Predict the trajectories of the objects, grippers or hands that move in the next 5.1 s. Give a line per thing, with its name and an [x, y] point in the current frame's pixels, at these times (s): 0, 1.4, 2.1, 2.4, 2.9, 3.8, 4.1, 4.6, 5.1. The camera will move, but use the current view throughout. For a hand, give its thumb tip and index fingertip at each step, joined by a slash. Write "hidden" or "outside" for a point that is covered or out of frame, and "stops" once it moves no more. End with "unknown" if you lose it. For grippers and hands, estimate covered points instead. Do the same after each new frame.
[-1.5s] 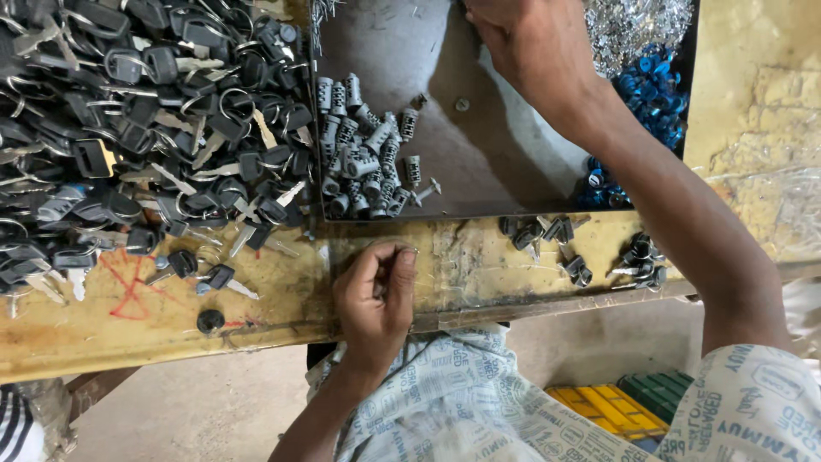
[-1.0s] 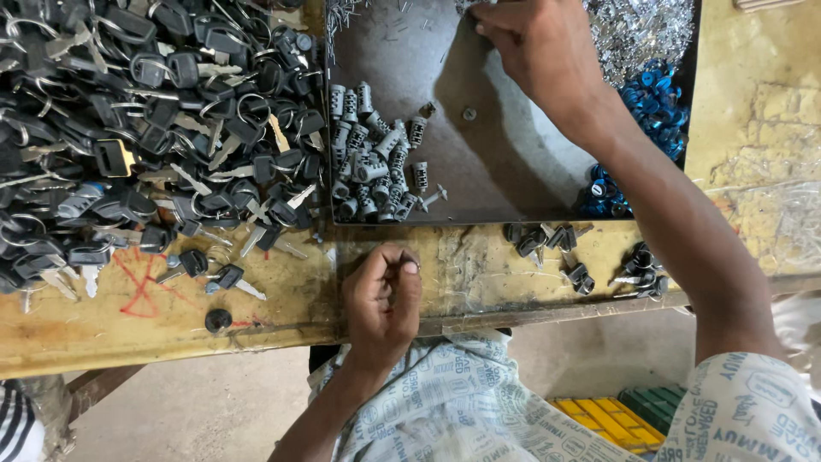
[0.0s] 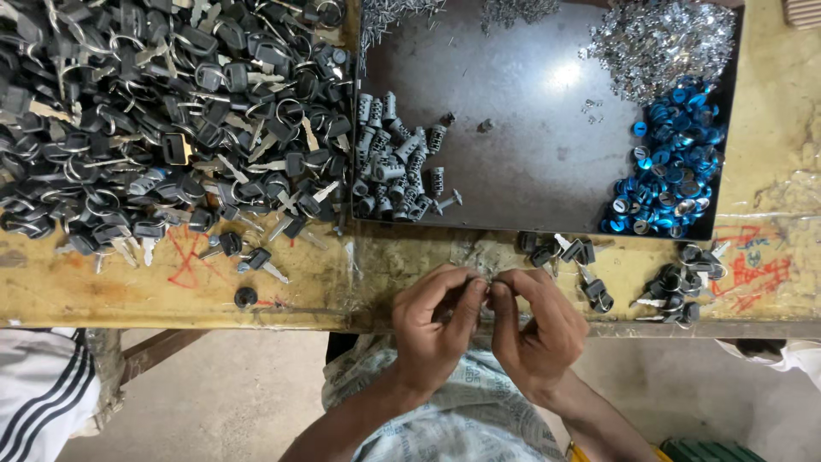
grey lock cylinder: [436, 181] [436, 181] [436, 181] [436, 181] [436, 181] [442, 176] [493, 183] [493, 294] [479, 297]
left hand: [480, 285]/[485, 279] [440, 263]/[448, 267] [480, 282]/[490, 290] [478, 288]/[491, 286] [483, 293]/[494, 294] [454, 281]/[460, 284] [457, 280]/[463, 295] [470, 288]/[476, 303] [464, 296]/[463, 302]
right hand: [500, 278]/[504, 271] [480, 44]/[482, 41] [498, 286]/[509, 283] [496, 291]/[508, 293] [498, 293]/[498, 277] [461, 193]/[457, 160] [505, 187]/[506, 169] [500, 298]/[503, 273] [486, 298]/[485, 281]

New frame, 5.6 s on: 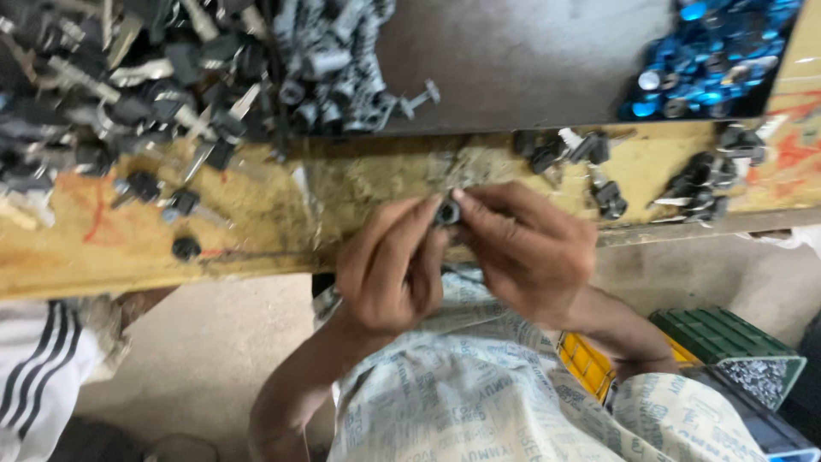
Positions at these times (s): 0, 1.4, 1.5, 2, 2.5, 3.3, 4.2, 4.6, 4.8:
grey lock cylinder: [448, 212] [464, 205] [486, 212] [470, 301] [455, 232] [465, 220] [449, 230] [450, 207] [450, 193]
black-headed keys on a ring: [586, 146] [586, 146] [586, 146] [586, 146] [586, 146] [524, 227] [484, 222] [488, 202] [503, 171]
blue lock cap: hidden [568, 75] [536, 177] [490, 290] [470, 226] [478, 215] [457, 226] [463, 212] [467, 202]
left hand: [444, 229]/[431, 202] [457, 204]/[456, 200] [473, 210]/[475, 212] [463, 291]/[466, 266] [453, 230]/[461, 220] [470, 216]/[479, 204] [431, 230]/[454, 212] [468, 215]/[472, 195] [465, 205]/[476, 171]
right hand: [457, 215]/[455, 189] [575, 99]/[569, 93] [540, 185]/[539, 191] [453, 319]/[478, 277] [552, 200]/[567, 182] [523, 227]/[527, 220] [490, 234]/[488, 221] [503, 199]/[512, 178] [611, 18]/[597, 4]

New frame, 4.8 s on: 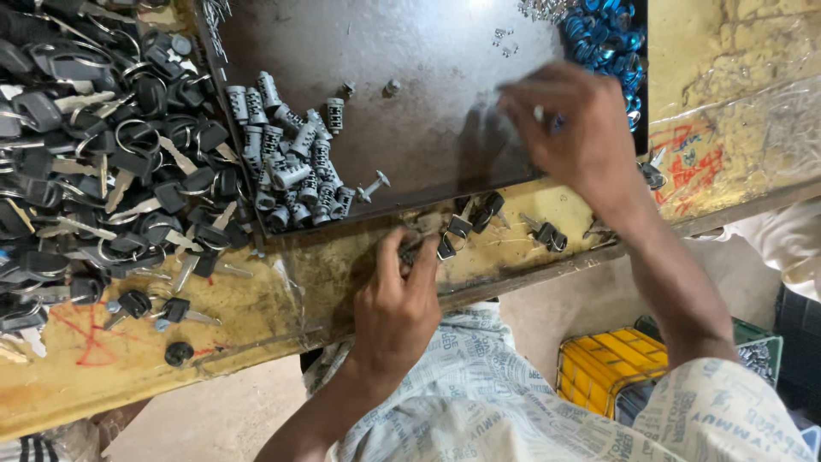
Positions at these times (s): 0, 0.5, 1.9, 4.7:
blue lock cap: [423, 264] [426, 244] stops
left hand: [426, 263]/[429, 232] [416, 250]/[422, 248] [397, 253]/[404, 254] [379, 243]/[376, 240]
right hand: [507, 101]/[493, 93] [490, 117]/[489, 112] [426, 154]/[421, 152] [346, 38]/[347, 38]

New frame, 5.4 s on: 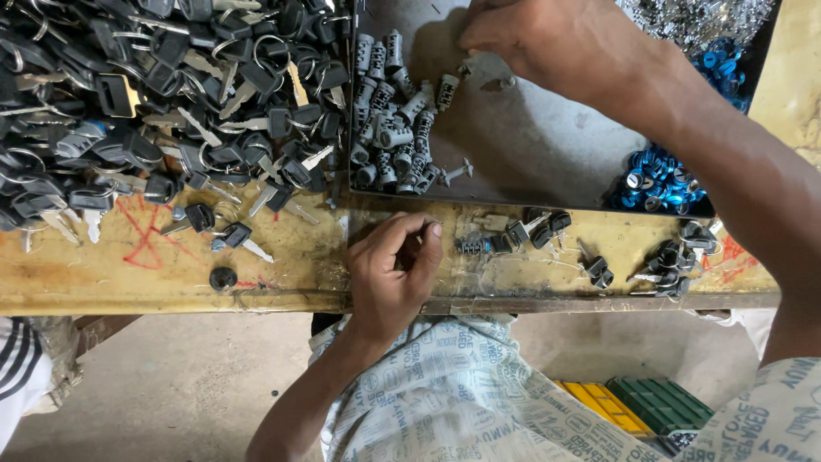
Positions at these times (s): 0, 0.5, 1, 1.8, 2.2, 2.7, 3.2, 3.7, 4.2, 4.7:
grey lock cylinder: [446, 91] [446, 91] [446, 91] [446, 91] [537, 164] [479, 258] [467, 263] [482, 254] [456, 236] [455, 242]
left hand: [436, 230]/[432, 226] [450, 247]/[463, 247] [453, 257]/[467, 247] [435, 241]/[442, 238] [427, 239]/[440, 249] [452, 253]/[460, 265] [449, 259]/[444, 268] [480, 268]/[471, 250] [458, 233]/[460, 226] [449, 242]/[450, 235]
right hand: [501, 46]/[478, 40] [475, 263]/[495, 250] [476, 256]/[491, 250] [469, 110]/[455, 76] [518, 196]/[495, 175] [479, 271]/[485, 242] [472, 272]/[473, 248] [475, 276]/[488, 254] [628, 158]/[634, 150] [599, 122]/[604, 111]

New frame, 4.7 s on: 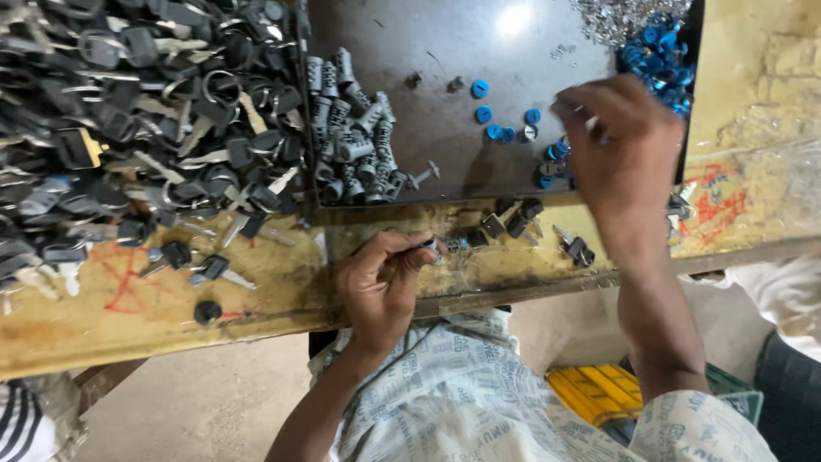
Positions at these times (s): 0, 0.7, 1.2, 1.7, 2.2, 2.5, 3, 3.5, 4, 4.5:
grey lock cylinder: [430, 245] [434, 244] [430, 240] [446, 270] [435, 253] [430, 244] [415, 247] [407, 245] [412, 252] [437, 284]
black-headed keys on a ring: [485, 231] [485, 231] [485, 231] [485, 231] [485, 231] [472, 227] [502, 190] hidden hidden hidden
blue lock cap: [463, 243] [463, 243] [463, 243] [463, 243] [463, 243] [472, 221] [488, 182] hidden hidden hidden
blue lock cap: [480, 89] [480, 89] [483, 92] [460, 263] [446, 245] [438, 235] [424, 237] [414, 237] [422, 242] [454, 273]
left hand: [427, 246]/[427, 238] [431, 245]/[434, 235] [426, 241]/[428, 231] [451, 274]/[446, 265] [497, 282]/[502, 272] [436, 233]/[442, 226] [429, 246]/[428, 227] [416, 240]/[420, 226] [408, 246]/[417, 233] [427, 260]/[429, 278]
right hand: [553, 111]/[554, 100] [492, 101]/[497, 76] [495, 100]/[497, 87] [466, 276]/[465, 255] [483, 273]/[498, 260] [496, 237]/[479, 214] [500, 213]/[502, 187] [455, 227]/[468, 238] [433, 242]/[444, 248] [480, 280]/[477, 266]

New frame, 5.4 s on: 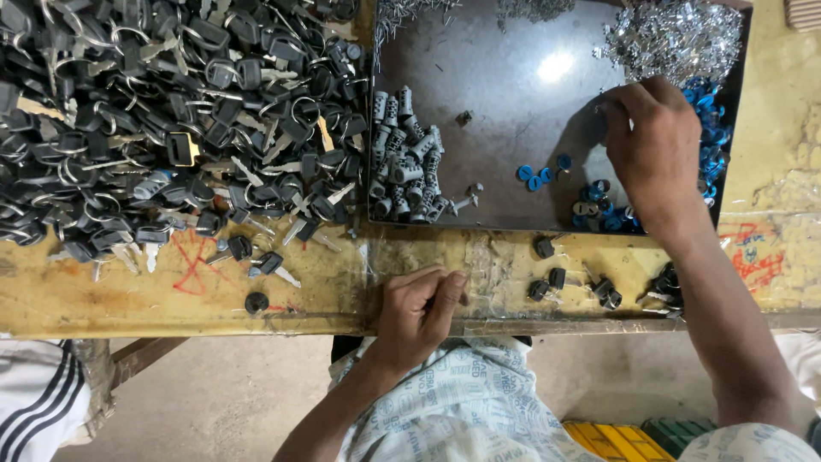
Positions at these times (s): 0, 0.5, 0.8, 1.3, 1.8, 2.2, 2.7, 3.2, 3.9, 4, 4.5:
left hand: [460, 278]/[454, 307] [452, 265]/[456, 284] [461, 257]/[473, 265] [461, 269]/[466, 267] [456, 263]/[460, 265] [463, 265]/[468, 268] [473, 285]/[476, 284] [479, 283]/[479, 286] [472, 284]/[473, 282] [467, 276]/[471, 279] [457, 264]/[457, 268]
right hand: [616, 108]/[612, 105] [633, 105]/[627, 104] [599, 189]/[592, 193] [518, 186]/[516, 188] [507, 38]/[503, 47] [496, 82]/[496, 72] [508, 291]/[500, 286] [505, 285]/[498, 284] [502, 268]/[502, 265] [531, 200]/[525, 200] [477, 54]/[463, 57]

